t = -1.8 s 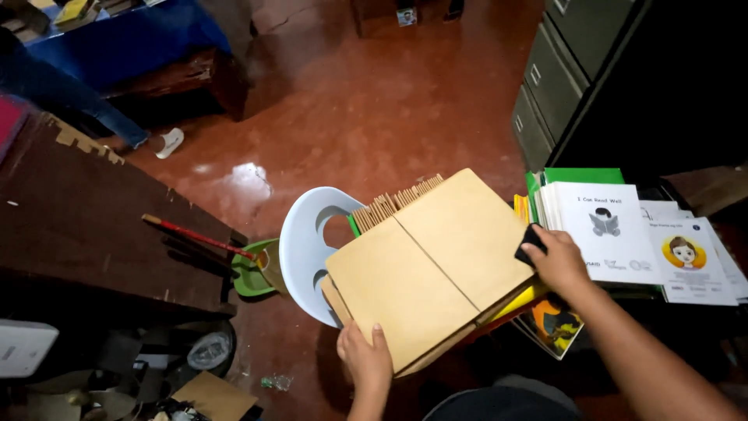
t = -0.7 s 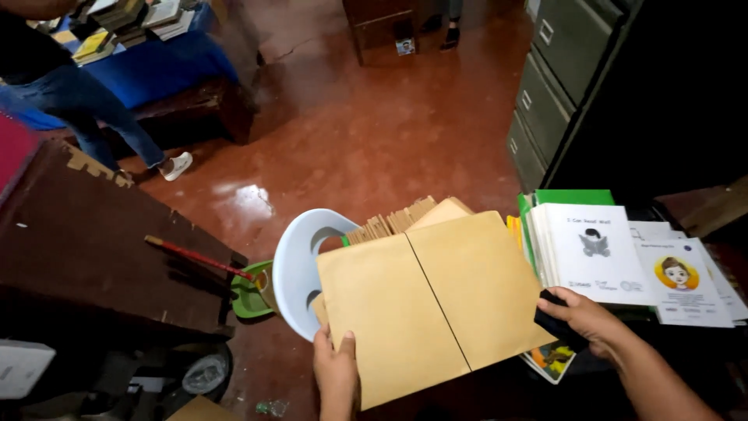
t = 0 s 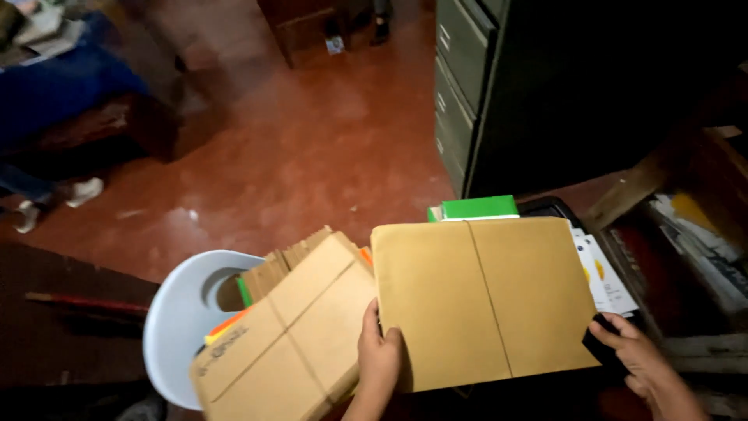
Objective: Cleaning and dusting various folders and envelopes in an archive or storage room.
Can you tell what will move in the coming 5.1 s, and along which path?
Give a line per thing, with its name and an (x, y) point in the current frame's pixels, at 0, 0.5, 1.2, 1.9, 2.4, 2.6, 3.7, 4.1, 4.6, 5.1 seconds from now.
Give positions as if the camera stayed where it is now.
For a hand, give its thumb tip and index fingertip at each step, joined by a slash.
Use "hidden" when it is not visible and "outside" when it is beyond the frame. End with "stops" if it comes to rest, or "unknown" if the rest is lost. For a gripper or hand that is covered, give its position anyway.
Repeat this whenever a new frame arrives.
plain brown envelope with elastic cord: (487, 301) (522, 298) (510, 269) (474, 277) stops
black dusting cloth: (603, 340) (633, 334) (596, 310) (578, 295) (495, 282) (461, 288) (341, 290) (318, 344) (306, 344) (349, 286)
left hand: (390, 336)/(380, 300) (442, 324)/(431, 301) (449, 307)/(439, 280) (433, 308)/(413, 280) (327, 360)/(301, 348) (291, 377)/(262, 370) (280, 398)/(258, 376) (275, 404)/(256, 380) (281, 403)/(258, 380) (259, 400)/(220, 388)
right hand: (594, 325)/(588, 320) (624, 321)/(620, 317) (594, 299)/(588, 288) (580, 280)/(578, 279) (497, 276)/(492, 263) (461, 283)/(461, 270) (331, 313)/(341, 284) (317, 369)/(317, 341) (305, 377)/(301, 347) (353, 304)/(349, 286)

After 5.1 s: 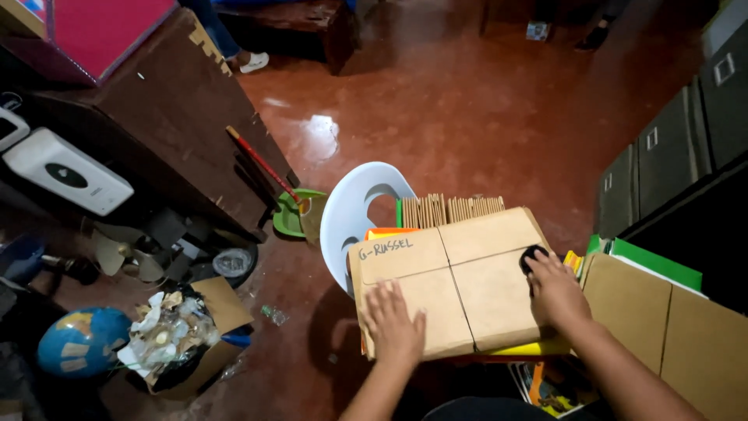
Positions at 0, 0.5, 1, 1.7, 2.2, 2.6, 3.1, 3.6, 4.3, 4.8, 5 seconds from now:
black dusting cloth: (533, 260) (456, 247) (481, 222) (429, 239) (383, 307) (413, 324) (390, 330) (415, 252) (495, 227) (458, 256) (502, 240)
left hand: (422, 310)/(391, 281) (416, 305)/(400, 281) (417, 310)/(400, 285) (382, 336)/(355, 318) (369, 334)/(353, 318) stops
right hand: (532, 278)/(530, 259) (452, 266)/(450, 247) (464, 237)/(471, 226) (419, 252)/(422, 233) (387, 329)/(370, 307) (422, 351)/(403, 331) (410, 346)/(384, 331) (414, 274)/(406, 251) (489, 233)/(500, 217) (456, 271)/(456, 254) (493, 248)/(504, 227)

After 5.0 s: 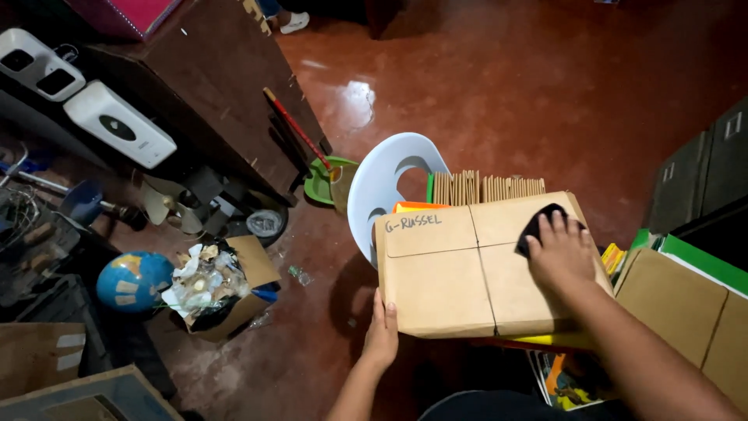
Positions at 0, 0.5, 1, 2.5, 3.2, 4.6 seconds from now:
brown envelope marked G-RUSSEL: (486, 267) (486, 267) (486, 267) (480, 270) (496, 286) (518, 236)
black dusting cloth: (541, 228) (443, 300) (464, 261) (561, 241) (595, 258) (747, 225)
left hand: (389, 306)/(376, 291) (390, 306)/(378, 289) (391, 303)/(379, 289) (384, 271)/(388, 270) (393, 263)/(385, 265) (479, 238)/(462, 195)
right hand: (530, 235)/(545, 215) (445, 330)/(431, 303) (465, 277)/(456, 271) (555, 248)/(571, 226) (590, 267)/(612, 241) (624, 240)/(639, 199)

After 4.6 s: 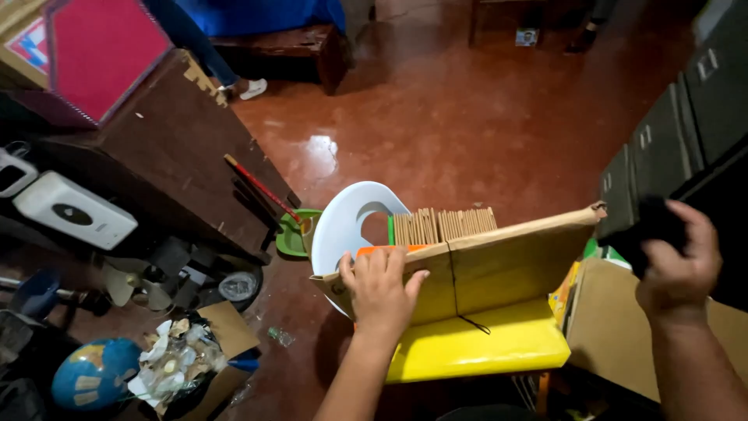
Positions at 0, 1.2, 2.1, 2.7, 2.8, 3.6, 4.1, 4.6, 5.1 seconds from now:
brown envelope marked G-RUSSEL: (458, 271) (460, 287) (466, 296) (465, 303) (468, 303) (452, 308) stops
black dusting cloth: (649, 234) (516, 252) (362, 299) (518, 276) (519, 280) (517, 351) (493, 315) (487, 275) (420, 270)
left hand: (430, 277)/(405, 240) (399, 279)/(372, 258) (329, 291)/(327, 270) (329, 291)/(346, 295) (332, 297)/(342, 309) (363, 389)/(376, 375) (428, 356)/(408, 323) stops
right hand: (558, 260)/(562, 222) (507, 260)/(506, 233) (371, 308)/(356, 286) (534, 286)/(515, 251) (538, 284)/(526, 264) (527, 364)/(512, 338) (497, 353)/(489, 297) (489, 296)/(496, 274) (417, 282)/(415, 258)

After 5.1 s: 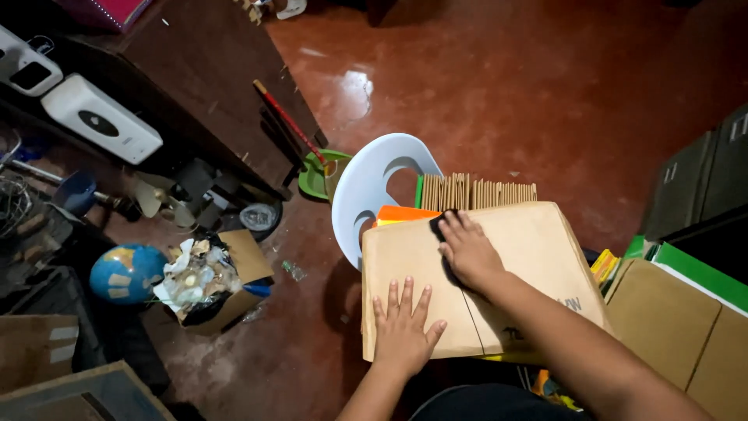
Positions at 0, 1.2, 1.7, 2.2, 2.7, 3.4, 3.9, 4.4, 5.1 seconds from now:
black dusting cloth: (445, 234) (510, 291) (401, 289) (387, 226) (372, 313) (543, 218) (465, 267) (568, 271) (578, 287)
left hand: (443, 323)/(426, 287) (418, 307)/(411, 290) (372, 314)/(360, 288) (373, 319)/(374, 296) (356, 291)/(379, 291) (382, 310)/(378, 296) (380, 309)/(376, 290) stops
right hand: (440, 245)/(443, 221) (518, 298)/(506, 278) (404, 315)/(397, 284) (377, 246)/(384, 223) (381, 338)/(369, 314) (529, 224)/(555, 209) (455, 287)/(467, 263) (545, 270)/(577, 260) (555, 294)/(583, 282)

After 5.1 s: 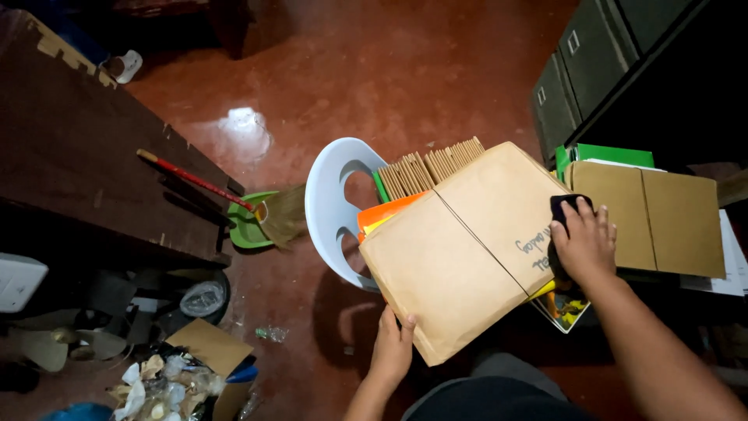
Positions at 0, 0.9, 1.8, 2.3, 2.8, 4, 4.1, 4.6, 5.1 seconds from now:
brown envelope marked G-RUSSEL: (479, 246) (471, 251) (498, 264) (546, 239) (617, 265) (652, 240) (649, 229) (650, 223) (644, 221)
black dusting cloth: (567, 210) (583, 228) (619, 243) (670, 259) (734, 328) outside (747, 272) (746, 256) (736, 261)
left hand: (412, 318)/(397, 301) (396, 311)/(390, 312) (427, 303)/(413, 304) (489, 259)/(455, 254) (555, 237)/(535, 233) (600, 241)/(582, 222) (597, 233)/(576, 216) (596, 224)/(570, 203) (593, 233)/(568, 209)
right hand: (553, 225)/(567, 204) (579, 211)/(589, 204) (600, 234)/(592, 231) (656, 244)/(641, 230) (731, 307)/(731, 298) outside (747, 254)/(745, 249) (741, 235)/(747, 236) (737, 240)/(745, 241)

